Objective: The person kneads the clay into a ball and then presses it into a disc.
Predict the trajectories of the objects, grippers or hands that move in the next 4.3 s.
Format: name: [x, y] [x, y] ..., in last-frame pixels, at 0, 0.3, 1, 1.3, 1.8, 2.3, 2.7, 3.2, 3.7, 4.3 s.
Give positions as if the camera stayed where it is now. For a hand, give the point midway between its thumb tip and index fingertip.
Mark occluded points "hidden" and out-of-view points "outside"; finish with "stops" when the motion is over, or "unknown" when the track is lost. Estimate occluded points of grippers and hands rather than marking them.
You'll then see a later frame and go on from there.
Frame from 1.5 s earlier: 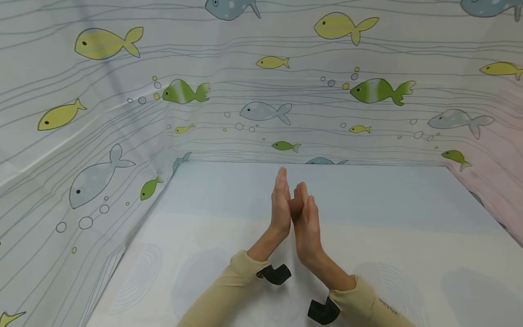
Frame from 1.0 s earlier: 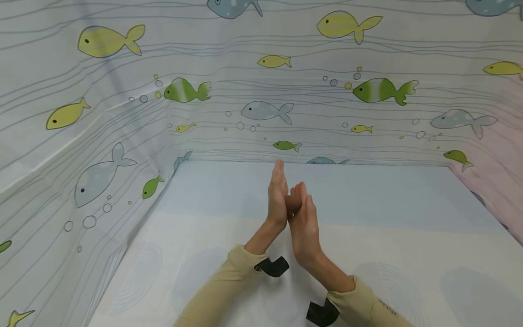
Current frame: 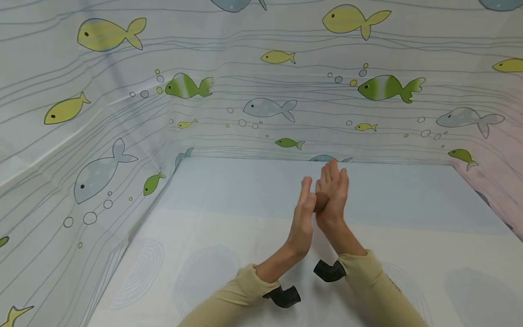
brown clay ball: [320, 202] [308, 205] [294, 199] [308, 204] [322, 203] [306, 207] [295, 204] [303, 203] [320, 202] [305, 204]
left hand: [305, 184] [292, 182] [276, 160] [298, 180] [315, 195] [295, 178] [277, 162] [292, 176] [307, 187] [293, 176]
right hand: [335, 165] [323, 174] [297, 187] [317, 177] [341, 167] [310, 183] [289, 198] [312, 179] [332, 170] [313, 187]

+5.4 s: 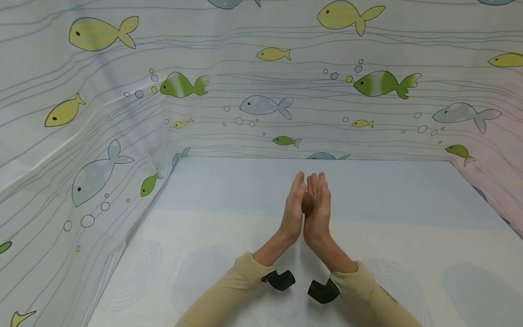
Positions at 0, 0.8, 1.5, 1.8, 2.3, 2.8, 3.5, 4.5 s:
brown clay ball: [307, 203] [317, 200] [300, 202] [289, 198] [295, 199] [315, 202] [304, 204] [306, 197]
left hand: [297, 179] [303, 185] [285, 177] [269, 164] [284, 175] [303, 192] [291, 178] [293, 177]
right hand: [319, 178] [333, 166] [311, 178] [302, 187] [313, 177] [337, 164] [308, 181] [313, 171]

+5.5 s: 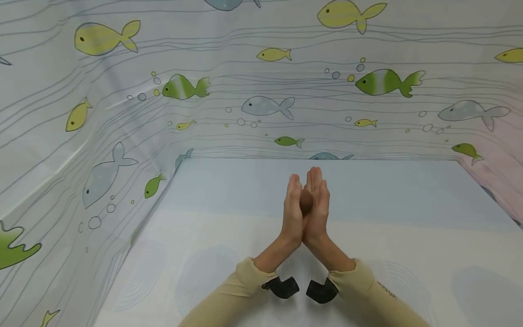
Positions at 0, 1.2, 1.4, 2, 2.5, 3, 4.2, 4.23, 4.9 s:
brown clay ball: [306, 201] [314, 193] [319, 191] [313, 195] [286, 189] [299, 193] [301, 200] [299, 197] [284, 189]
left hand: [291, 178] [302, 176] [308, 179] [301, 176] [267, 149] [289, 165] [286, 175] [284, 174] [265, 152]
right hand: [318, 174] [325, 163] [332, 161] [318, 172] [298, 187] [303, 170] [305, 178] [304, 179] [292, 184]

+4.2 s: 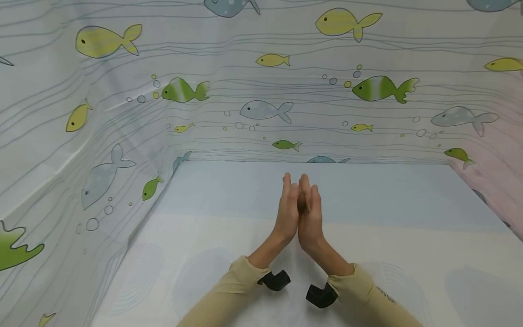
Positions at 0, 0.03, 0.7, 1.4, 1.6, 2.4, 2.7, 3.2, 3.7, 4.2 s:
brown clay ball: [301, 203] [299, 200] [284, 191] [315, 200] [320, 200] [300, 202] [289, 198] [298, 194] [309, 202] [322, 201]
left hand: [286, 178] [284, 177] [266, 155] [304, 193] [308, 196] [285, 183] [273, 168] [284, 165] [298, 186] [311, 197]
right hand: [305, 180] [304, 182] [293, 187] [326, 169] [335, 164] [310, 184] [296, 189] [295, 184] [308, 184] [338, 166]

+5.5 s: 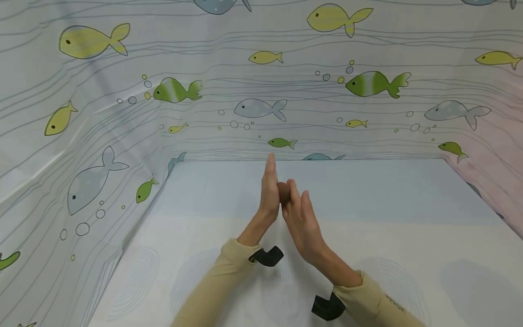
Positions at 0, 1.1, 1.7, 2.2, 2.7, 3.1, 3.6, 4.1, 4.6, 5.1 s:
brown clay ball: [284, 193] [317, 191] [313, 192] [294, 192] [284, 189] [296, 187] [307, 192] [316, 189] [300, 196] [284, 193]
left hand: [267, 158] [304, 183] [297, 178] [277, 169] [263, 155] [282, 164] [295, 180] [303, 185] [286, 176] [269, 158]
right hand: [293, 185] [328, 156] [322, 162] [298, 186] [294, 186] [301, 184] [321, 166] [332, 156] [303, 175] [290, 189]

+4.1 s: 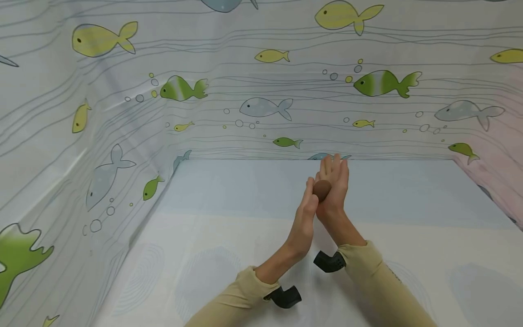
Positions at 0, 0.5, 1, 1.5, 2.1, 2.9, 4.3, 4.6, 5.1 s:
brown clay ball: [321, 190] [304, 197] [289, 194] [302, 194] [320, 195] [295, 198] [310, 195] [316, 191] [312, 194]
left hand: [308, 186] [291, 176] [274, 158] [292, 173] [309, 192] [281, 171] [297, 178] [303, 182] [297, 182]
right hand: [338, 157] [308, 176] [294, 190] [301, 178] [334, 157] [292, 187] [314, 169] [325, 156] [318, 162]

